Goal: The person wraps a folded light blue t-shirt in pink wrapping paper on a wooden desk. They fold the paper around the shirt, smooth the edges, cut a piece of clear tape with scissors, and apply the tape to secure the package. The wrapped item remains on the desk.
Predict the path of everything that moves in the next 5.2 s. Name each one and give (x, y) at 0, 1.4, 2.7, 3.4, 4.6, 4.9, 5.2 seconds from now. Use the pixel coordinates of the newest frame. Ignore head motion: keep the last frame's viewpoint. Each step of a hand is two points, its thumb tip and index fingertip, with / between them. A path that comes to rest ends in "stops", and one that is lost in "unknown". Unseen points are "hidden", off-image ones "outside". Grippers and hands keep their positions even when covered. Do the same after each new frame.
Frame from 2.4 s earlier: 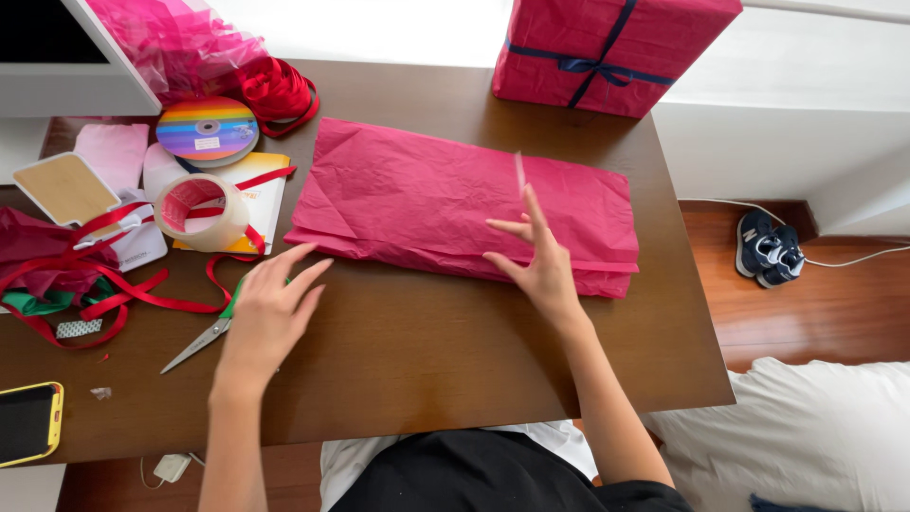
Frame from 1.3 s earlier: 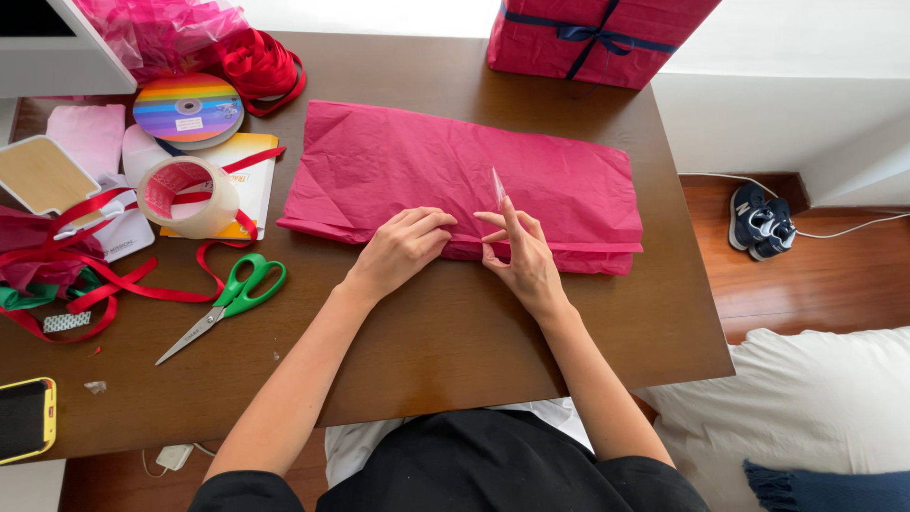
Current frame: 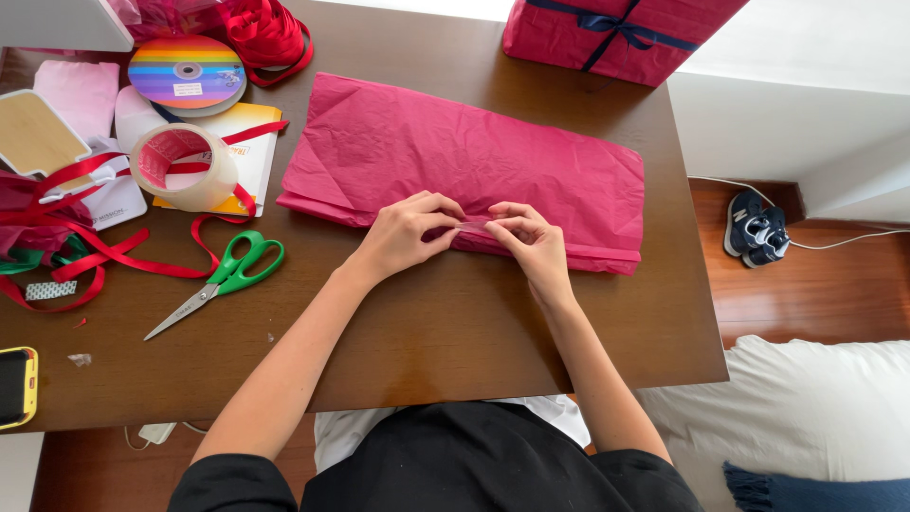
piece of clear tape: (476, 225) (469, 234) (464, 234) (449, 232) (459, 233) (465, 232) (467, 230)
right hand: (493, 230)/(489, 225) (478, 233)/(485, 228) (482, 232)/(507, 235) (462, 258)/(461, 228) (465, 261)/(475, 232) stops

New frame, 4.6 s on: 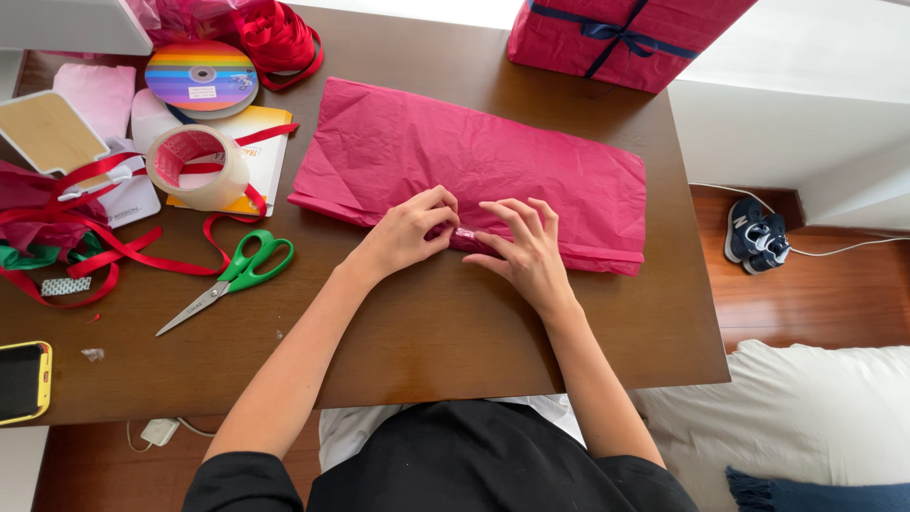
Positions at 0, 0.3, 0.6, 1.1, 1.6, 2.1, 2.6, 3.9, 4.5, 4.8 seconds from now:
pink paper-wrapped package: (471, 175) (472, 176) (472, 175) (470, 175) (469, 174) (467, 173) (470, 174) (438, 213) (447, 227) (442, 240)
piece of clear tape: (464, 233) (489, 229) (501, 225) (501, 221) (501, 223) (487, 227) (359, 204) stops
left hand: (448, 233)/(449, 226) (446, 237)/(455, 227) (445, 241)/(460, 229) (445, 238)/(457, 228) (443, 240)/(455, 228) (451, 243)/(449, 230) (436, 230)/(450, 220) (370, 166)/(368, 157) (380, 170)/(383, 169) (386, 161)/(379, 148)
right hand: (469, 262)/(479, 234) (468, 264)/(474, 231) (469, 262)/(475, 230) (467, 264)/(472, 228) (467, 261)/(474, 230) (472, 248)/(482, 235) (486, 233)/(511, 187) (481, 187)/(483, 179) (487, 188)/(480, 176) (478, 196)/(471, 180)

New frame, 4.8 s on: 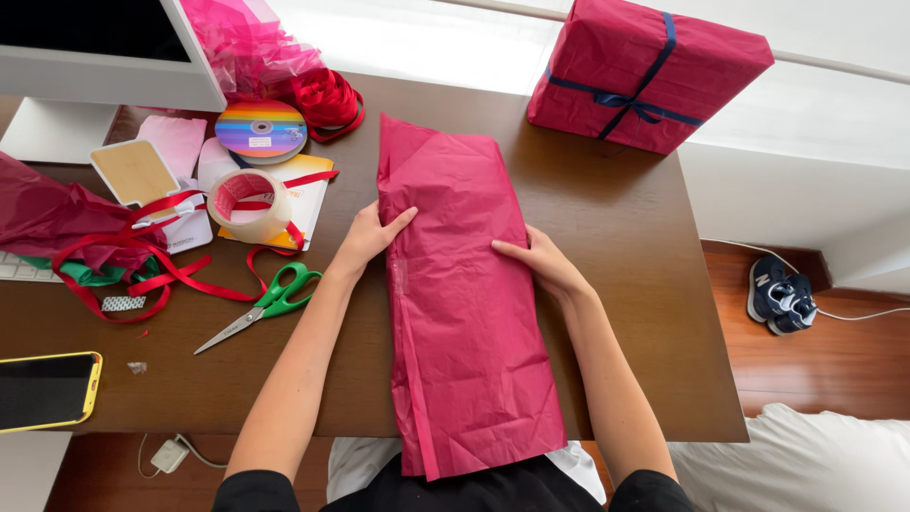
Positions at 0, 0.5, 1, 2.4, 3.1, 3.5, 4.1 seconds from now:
pink paper-wrapped package: (462, 284) (460, 282) (463, 276) (459, 296) (455, 298) (451, 214) (443, 198)
left hand: (414, 210)/(408, 198) (402, 175)/(398, 163) (400, 173)/(383, 151) (393, 182)/(398, 157) (400, 258)/(391, 226) (395, 170)/(389, 143) (402, 273)/(402, 225)
right hand: (497, 244)/(491, 229) (488, 175)/(490, 164) (498, 163)/(500, 148) (506, 209)/(508, 179) (487, 288)/(489, 255) (480, 195)/(484, 172) (512, 279)/(507, 249)

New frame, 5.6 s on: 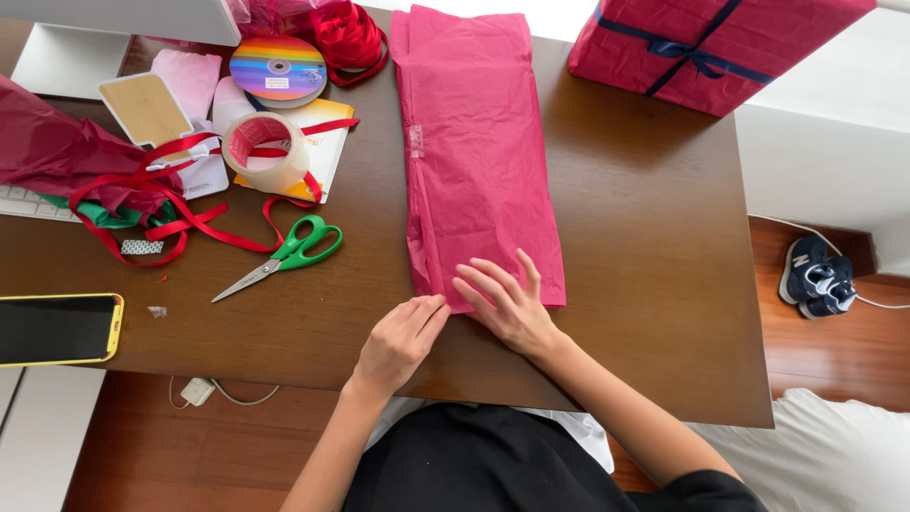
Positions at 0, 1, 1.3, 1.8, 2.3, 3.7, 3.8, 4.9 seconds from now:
left hand: (437, 319)/(443, 304) (409, 281)/(411, 248) (408, 280)/(407, 252) (413, 286)/(411, 266) (432, 319)/(421, 296) (437, 315)/(440, 301) (434, 314)/(438, 300) (494, 325)/(511, 273)
right hand: (469, 308)/(459, 278) (462, 311)/(448, 299) (459, 335)/(445, 322) (427, 288)/(431, 256) (471, 319)/(465, 296) (464, 336)/(450, 317) (463, 335)/(451, 317) (562, 280)/(536, 249)

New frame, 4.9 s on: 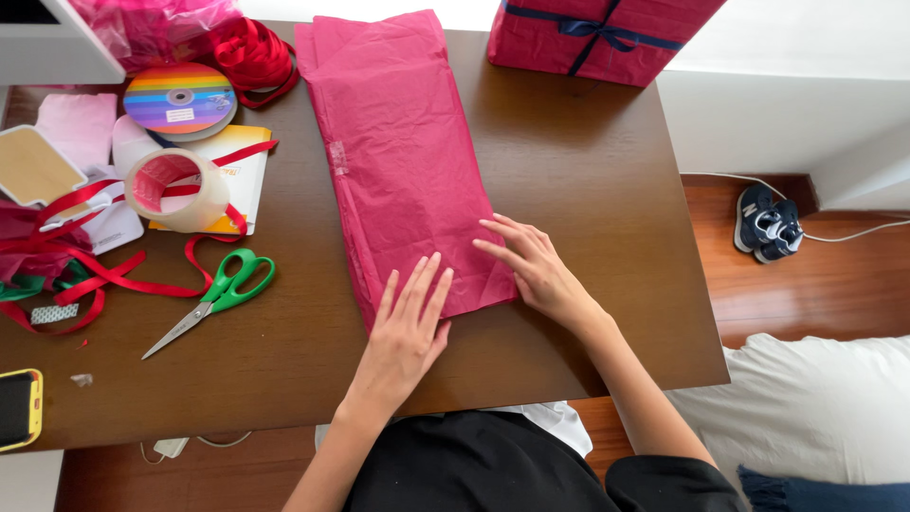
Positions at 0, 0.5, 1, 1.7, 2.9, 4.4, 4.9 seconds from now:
pink paper-wrapped package: (404, 164) (403, 158) (399, 157) (403, 156) (408, 164) (406, 164) (414, 138)
left hand: (444, 324)/(451, 270) (431, 305)/(437, 279) (432, 295)/(432, 274) (417, 311)/(423, 287) (363, 343)/(374, 321) (355, 227)/(352, 197) (369, 214)/(345, 165)
right hand: (509, 267)/(476, 241) (513, 287)/(508, 259) (501, 315)/(482, 300) (518, 283)/(520, 280) (509, 309)/(496, 288) (480, 266)/(445, 237) (448, 260)/(420, 236)

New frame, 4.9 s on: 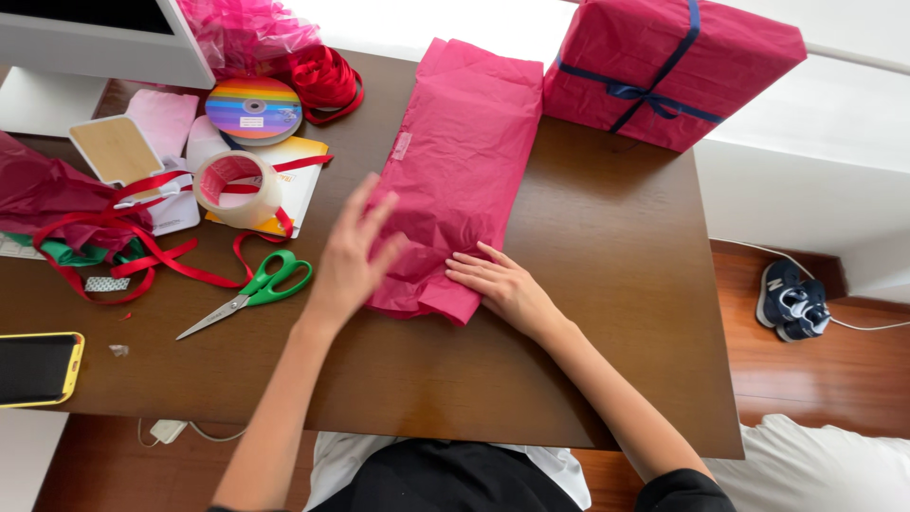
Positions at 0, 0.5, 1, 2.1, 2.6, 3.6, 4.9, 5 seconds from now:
left hand: (404, 243)/(390, 196) (410, 314)/(422, 284) (391, 306)/(403, 281) (343, 286)/(351, 268) (380, 249)/(372, 247) (377, 249)/(368, 250) (460, 320)/(461, 308) (456, 314)/(453, 301)
right hand: (472, 296)/(448, 270) (470, 307)/(448, 291) (473, 305)/(457, 285) (474, 316)/(458, 296) (508, 283)/(509, 272) (509, 275)/(511, 267) (494, 304)/(485, 290) (492, 296)/(484, 283)

